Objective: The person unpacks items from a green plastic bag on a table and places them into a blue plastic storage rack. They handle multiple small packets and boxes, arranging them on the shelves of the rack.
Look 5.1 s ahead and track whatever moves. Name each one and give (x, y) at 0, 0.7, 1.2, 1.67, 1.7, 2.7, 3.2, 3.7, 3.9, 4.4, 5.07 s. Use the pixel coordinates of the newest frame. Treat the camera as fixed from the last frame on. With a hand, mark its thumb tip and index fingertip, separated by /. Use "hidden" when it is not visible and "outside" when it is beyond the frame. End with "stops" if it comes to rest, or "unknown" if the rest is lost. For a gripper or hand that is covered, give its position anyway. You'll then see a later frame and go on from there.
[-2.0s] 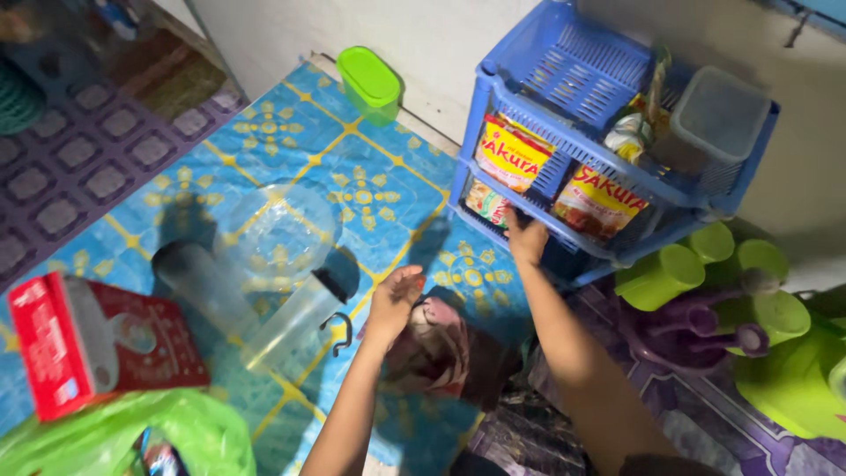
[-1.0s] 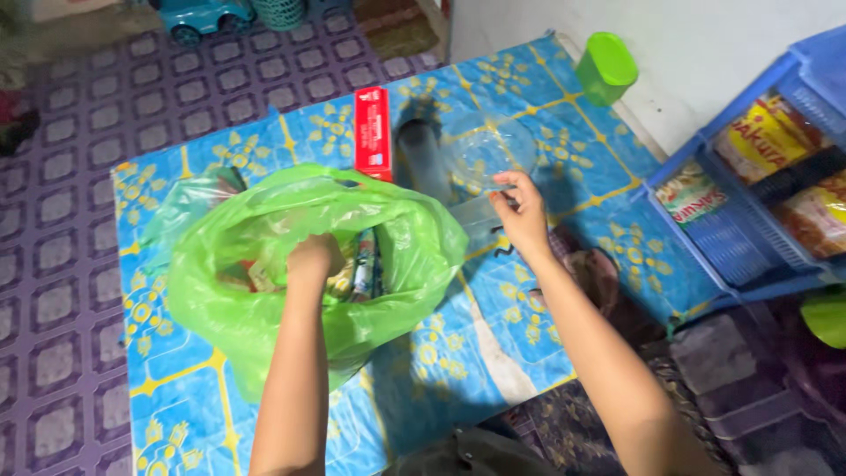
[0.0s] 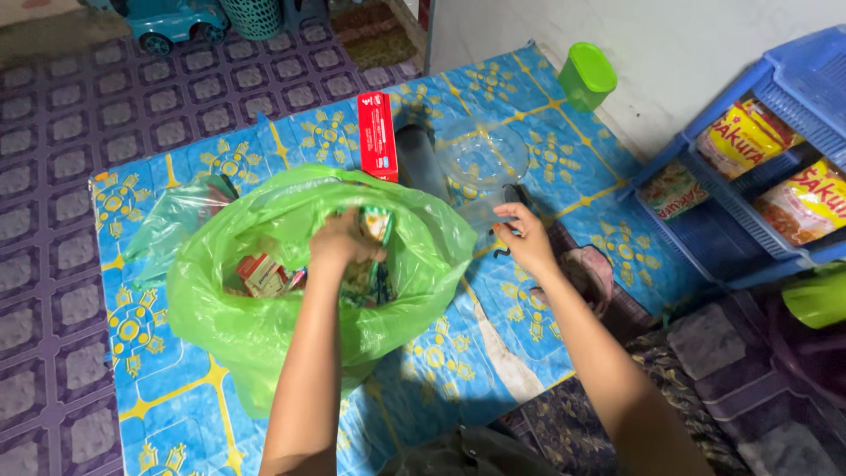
green instant noodle packet: (371, 245) (563, 204) (697, 234) (732, 205) (729, 203) (699, 207) (709, 203) stops
purple cup stand with green mugs: (813, 324) (813, 324) (813, 324) (813, 324) (813, 324) (813, 324) (813, 324) (813, 324) (813, 324) (830, 327) (822, 321)
left hand: (381, 262)/(355, 206) (563, 235)/(544, 148) (661, 257)/(651, 192) (650, 238)/(631, 192) (647, 237)/(627, 192) (626, 226)/(613, 197) (646, 230)/(623, 218) (656, 240)/(658, 224) (648, 251)/(645, 238) (743, 337)/(733, 328) (746, 334)/(739, 324)
right hand: (495, 229)/(496, 212) (555, 259)/(563, 221) (647, 260)/(664, 241) (698, 229)/(717, 219) (696, 228)/(714, 217) (666, 228)/(685, 231) (692, 283)/(698, 276) (698, 290)/(708, 284) (717, 304)/(718, 296) outside outside

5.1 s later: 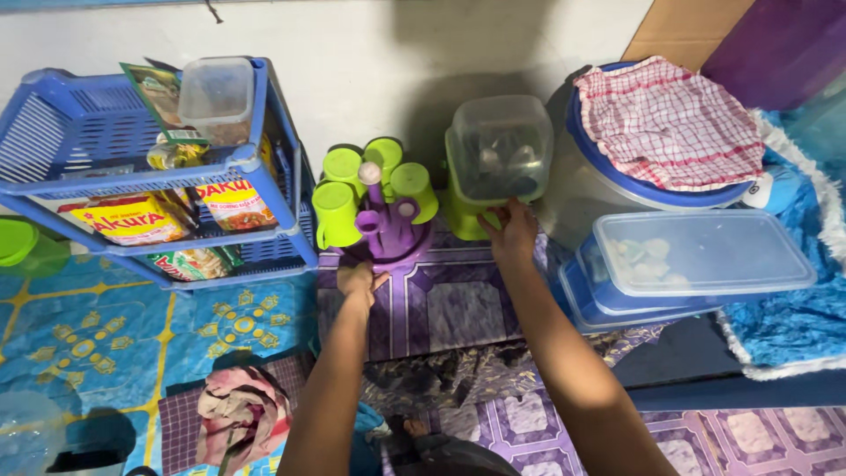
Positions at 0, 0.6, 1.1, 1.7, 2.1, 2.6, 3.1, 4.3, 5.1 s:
purple cup stand with green mugs: (375, 217) (374, 216) (372, 234) (390, 272) (391, 277) (375, 284) (391, 291) stops
stack of blue lidded containers: (685, 268) (685, 268) (685, 268) (685, 268) (685, 268) (685, 268) (685, 268) (630, 275) (569, 268)
left hand: (372, 262)/(364, 259) (373, 264)/(369, 259) (370, 288)/(362, 280) (373, 317)/(364, 310) (370, 323)/(364, 316) (399, 302)/(380, 301) (537, 257)/(525, 244) (524, 254)/(533, 247) (419, 227)/(428, 222)
right hand: (512, 202)/(509, 200) (506, 201)/(504, 203) (490, 238)/(486, 242) (458, 292)/(456, 281) (452, 295)/(448, 289) (480, 276)/(474, 270) (585, 328)/(575, 320) (682, 261)/(654, 265) (640, 240)/(613, 242)

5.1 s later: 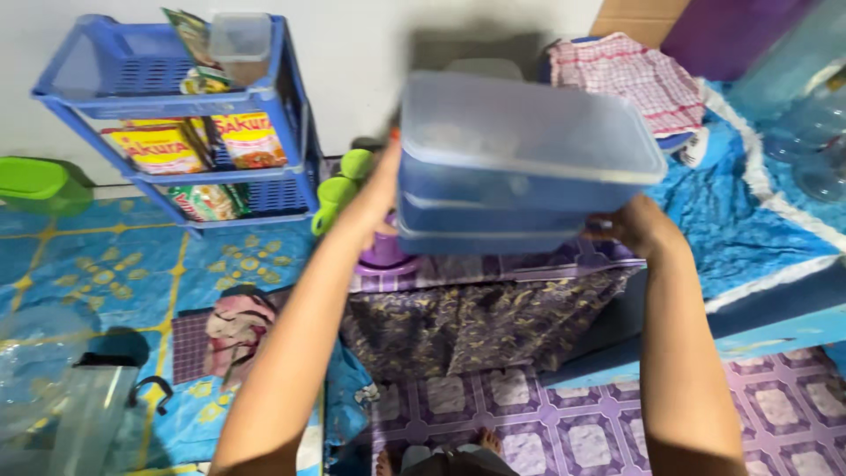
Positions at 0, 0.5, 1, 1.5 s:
stack of blue lidded containers: (518, 161) (384, 61) (372, 31) (352, 26)
left hand: (393, 136)/(409, 150) (255, 30)/(312, 35) (246, 33)/(276, 42) (252, 76)/(282, 84)
right hand: (608, 177)/(586, 184) (509, 66)/(484, 93) (489, 49)/(464, 70) (479, 50)/(458, 63)

